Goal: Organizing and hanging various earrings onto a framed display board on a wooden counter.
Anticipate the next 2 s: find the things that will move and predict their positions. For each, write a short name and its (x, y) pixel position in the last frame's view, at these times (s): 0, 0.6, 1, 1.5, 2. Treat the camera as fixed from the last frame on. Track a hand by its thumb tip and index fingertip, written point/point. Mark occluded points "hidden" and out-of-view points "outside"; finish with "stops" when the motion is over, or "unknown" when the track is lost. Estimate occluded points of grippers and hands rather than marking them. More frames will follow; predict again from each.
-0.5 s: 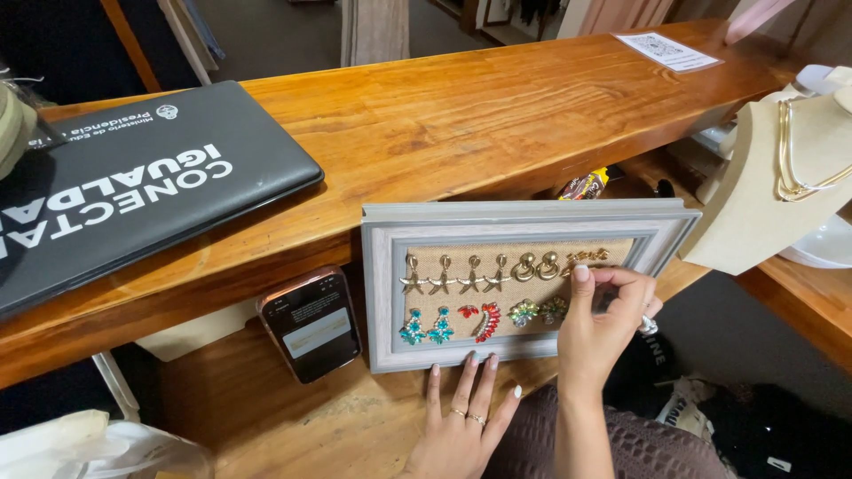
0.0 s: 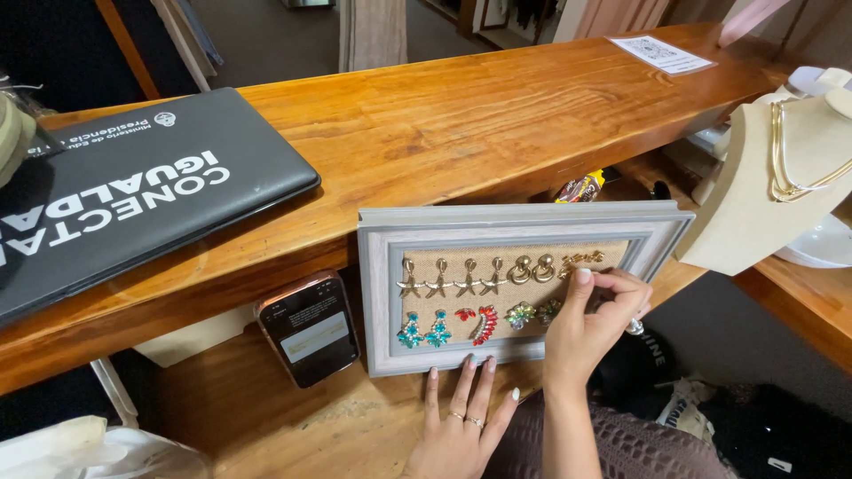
right hand: (589, 270)/(595, 284) (577, 313)/(586, 304) (514, 329)/(539, 309) (480, 337)/(501, 324) (577, 315)/(586, 314)

